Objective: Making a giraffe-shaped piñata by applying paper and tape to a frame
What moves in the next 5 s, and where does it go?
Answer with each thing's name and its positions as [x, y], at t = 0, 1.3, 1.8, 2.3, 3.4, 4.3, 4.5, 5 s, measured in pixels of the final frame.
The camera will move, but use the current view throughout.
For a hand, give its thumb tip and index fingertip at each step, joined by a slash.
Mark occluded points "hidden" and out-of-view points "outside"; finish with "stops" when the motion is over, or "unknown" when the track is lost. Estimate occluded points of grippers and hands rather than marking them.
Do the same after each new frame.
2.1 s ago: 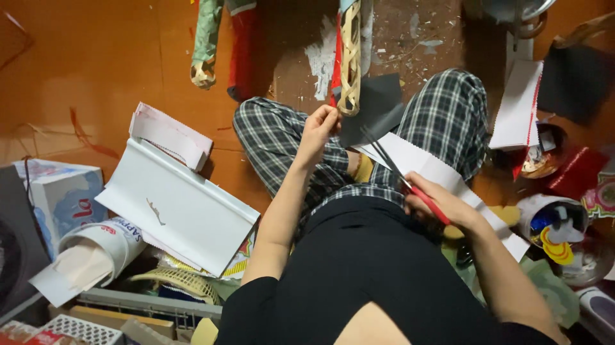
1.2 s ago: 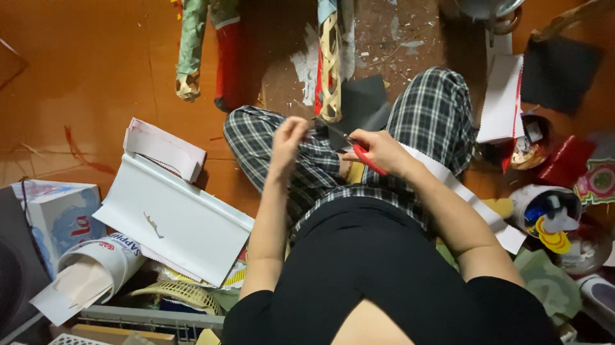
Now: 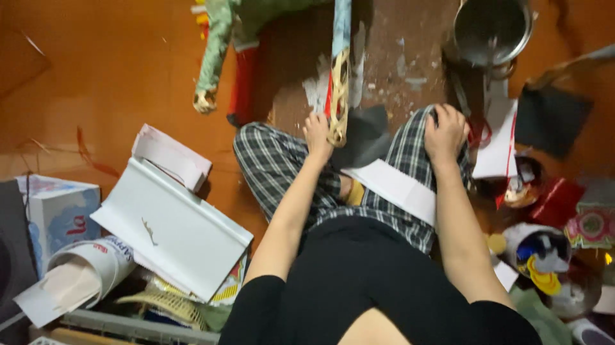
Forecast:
small dark paper piece: [363, 134] [350, 147] [337, 146] [321, 124] [316, 113] [331, 126] [330, 130] [333, 134]
left hand: [339, 126]/[324, 116] [331, 151]/[332, 148] [308, 138]/[322, 138] [316, 137]/[327, 131] [334, 108]/[317, 99] [338, 102]/[313, 85] [346, 104]/[326, 87] [342, 113]/[321, 93]
right hand: [427, 118]/[434, 106] [331, 185]/[328, 168] [365, 150]/[376, 114] [337, 123]/[340, 125] [335, 114]/[337, 111] [333, 118]/[334, 115] [336, 120]/[334, 118] [373, 134]/[368, 129]

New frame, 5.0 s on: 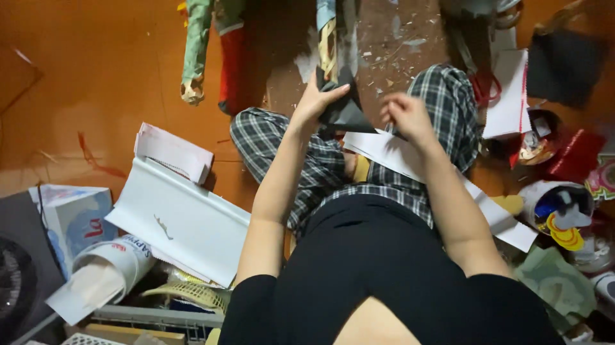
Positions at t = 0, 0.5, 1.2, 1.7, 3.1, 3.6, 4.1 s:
small dark paper piece: [343, 107] [347, 103] [337, 103] [334, 107] [330, 118] [336, 120] [335, 112]
paper-covered giraffe frame with red legs: [259, 10] [259, 10] [259, 10] [259, 10] outside outside outside
red paper strip with white backing: [509, 94] [509, 94] [509, 94] [509, 94] [486, 22] [455, 12] [453, 34]
left hand: [352, 84]/[328, 65] [363, 82]/[346, 72] [356, 79]/[342, 74] [360, 79]/[347, 72] [339, 97]/[336, 89] [344, 97]/[348, 106] [347, 85]/[345, 80]
right hand: [386, 104]/[380, 100] [350, 98]/[359, 102] [345, 93]/[350, 83] [348, 87]/[342, 78] outside [445, 1]/outside [456, 2]/outside

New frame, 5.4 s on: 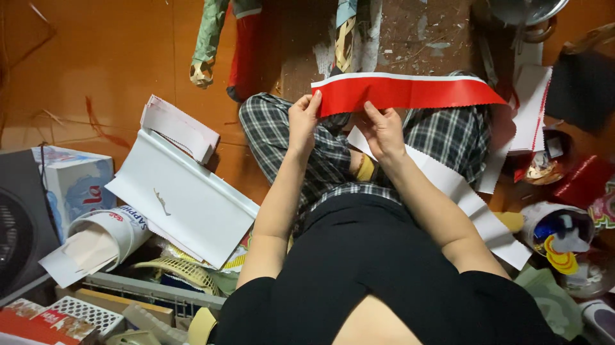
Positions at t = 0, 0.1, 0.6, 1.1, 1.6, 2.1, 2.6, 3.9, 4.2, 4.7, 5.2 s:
paper-covered giraffe frame with red legs: [274, 14] [274, 14] [274, 14] [274, 14] [274, 14] [274, 14] [274, 14] [274, 14] [274, 14] outside outside
red paper strip with white backing: [423, 92] [424, 93] [431, 95] [431, 85] [412, 76] [412, 88] [366, 52] [346, 69] [346, 69] [355, 61] [396, 91]
left hand: [320, 92]/[323, 99] [321, 93]/[323, 99] [343, 100]/[334, 86] [360, 107]/[338, 86] [363, 123]/[354, 96] [349, 107]/[313, 76] [377, 91]/[369, 59] [360, 100]/[342, 87] [358, 99]/[342, 86] [358, 99]/[341, 84] [350, 102]/[337, 90]
right hand: [367, 105]/[370, 102] [366, 106]/[370, 105] [363, 104]/[370, 108] [445, 89]/[431, 102] [329, 90]/[337, 92] [328, 100]/[339, 95] [377, 94]/[374, 86] [372, 118]/[370, 119] [377, 108]/[373, 113] [382, 59]/[381, 56] [340, 97]/[335, 97]

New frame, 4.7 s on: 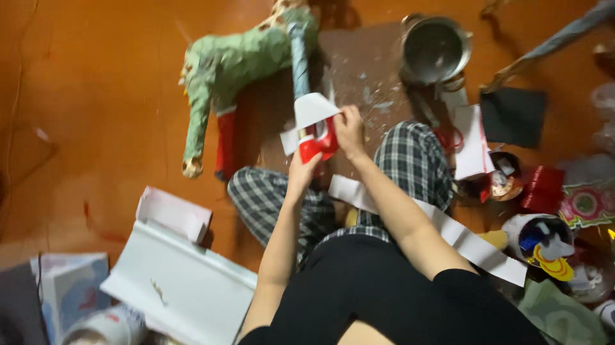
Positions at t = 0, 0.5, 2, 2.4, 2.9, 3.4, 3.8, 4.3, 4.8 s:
paper-covered giraffe frame with red legs: [250, 55] [260, 61] [247, 55] [241, 60] [236, 79] [237, 69] [243, 60] [243, 62] [239, 63]
red paper strip with white backing: [315, 123] [351, 137] [324, 116] [329, 129] [306, 147] [293, 121] [308, 122] [314, 127] [300, 144]
left hand: [325, 150]/[309, 143] [319, 154]/[307, 148] [312, 137]/[304, 132] [317, 140]/[301, 133] [320, 157]/[296, 132] [296, 101]/[277, 75] [305, 126]/[293, 121] [312, 135]/[296, 128] [314, 141]/[291, 120]
right hand: [337, 118]/[336, 116] [309, 151]/[306, 153] [319, 125]/[322, 126] [357, 134]/[359, 141] [296, 129]/[295, 141] [287, 143]/[303, 120] [312, 123]/[314, 126] [358, 131]/[360, 128] [292, 124]/[303, 131]

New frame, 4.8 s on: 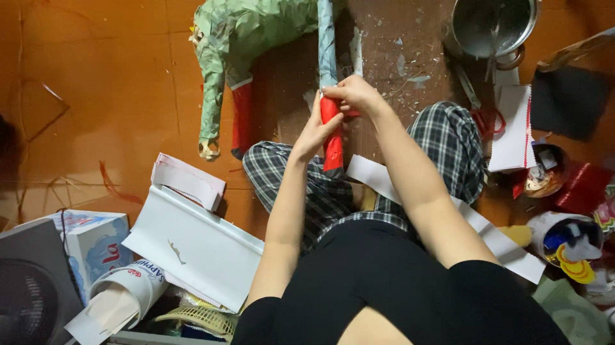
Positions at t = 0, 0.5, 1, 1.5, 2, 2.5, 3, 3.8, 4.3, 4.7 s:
paper-covered giraffe frame with red legs: [269, 23] [264, 25] [265, 23] [268, 25] [277, 14] [271, 33] [262, 43] [257, 45] [255, 49] [249, 41]
red paper strip with white backing: [331, 117] [324, 118] [342, 82] [333, 126] [341, 116] [332, 134] [323, 137] [327, 139] [327, 143] [323, 136]
thin glue brush: [493, 48] [493, 48] [493, 48] [493, 48] [493, 48] [507, 37] [457, 81] [335, 111] [339, 108] [497, 70]
left hand: [348, 116]/[323, 88] [301, 71]/[271, 43] [345, 81]/[330, 73] [343, 97]/[328, 78] [334, 70]/[292, 40] [319, 79]/[304, 44] [324, 81]/[317, 53] [321, 91]/[304, 58] [322, 102]/[305, 60] [317, 96]/[300, 51]
right hand: [323, 93]/[335, 101] [326, 104]/[333, 76] [350, 76]/[357, 88] [334, 83]/[335, 79] [336, 60]/[333, 60] [484, 50]/[484, 53] [445, 97]/[452, 84] [363, 129]/[351, 114] [362, 126]/[347, 115] [462, 68]/[461, 66]

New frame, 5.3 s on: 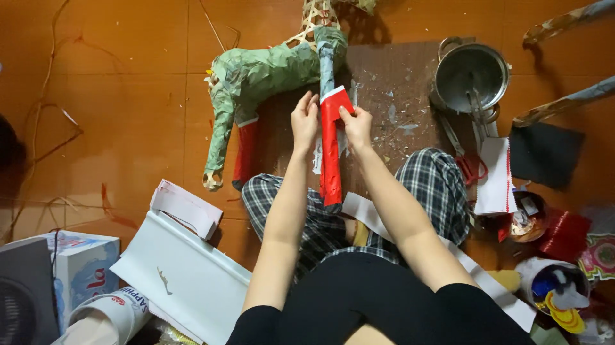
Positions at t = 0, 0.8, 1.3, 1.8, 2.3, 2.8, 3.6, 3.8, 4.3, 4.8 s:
small dark paper piece: [332, 209] [332, 209] [328, 211] [426, 130] [503, 143] stops
paper-covered giraffe frame with red legs: [277, 69] [276, 68] [278, 77] [316, 52] [355, 37] stops
red paper strip with white backing: [331, 142] [330, 149] [329, 150] [415, 92] [480, 90] stops
black square paper sheet: [545, 155] [545, 155] [545, 155] [545, 155] [545, 155] [545, 155] [558, 168] [555, 169] [551, 171] [545, 172]
left hand: [320, 101]/[316, 91] [336, 147]/[306, 111] [190, 170]/[202, 161] [270, 145]/[272, 137] [277, 176]/[276, 170] [285, 179]/[285, 175] [294, 181]/[295, 177] stops
right hand: [337, 105]/[339, 108] [320, 86]/[322, 97] [332, 182]/[328, 173] [420, 143]/[430, 136] [513, 177]/[514, 174] [511, 175]/[510, 177] [537, 175]/[537, 175] [545, 176]/[549, 165] [530, 183]/[525, 175] [513, 184]/[519, 179]

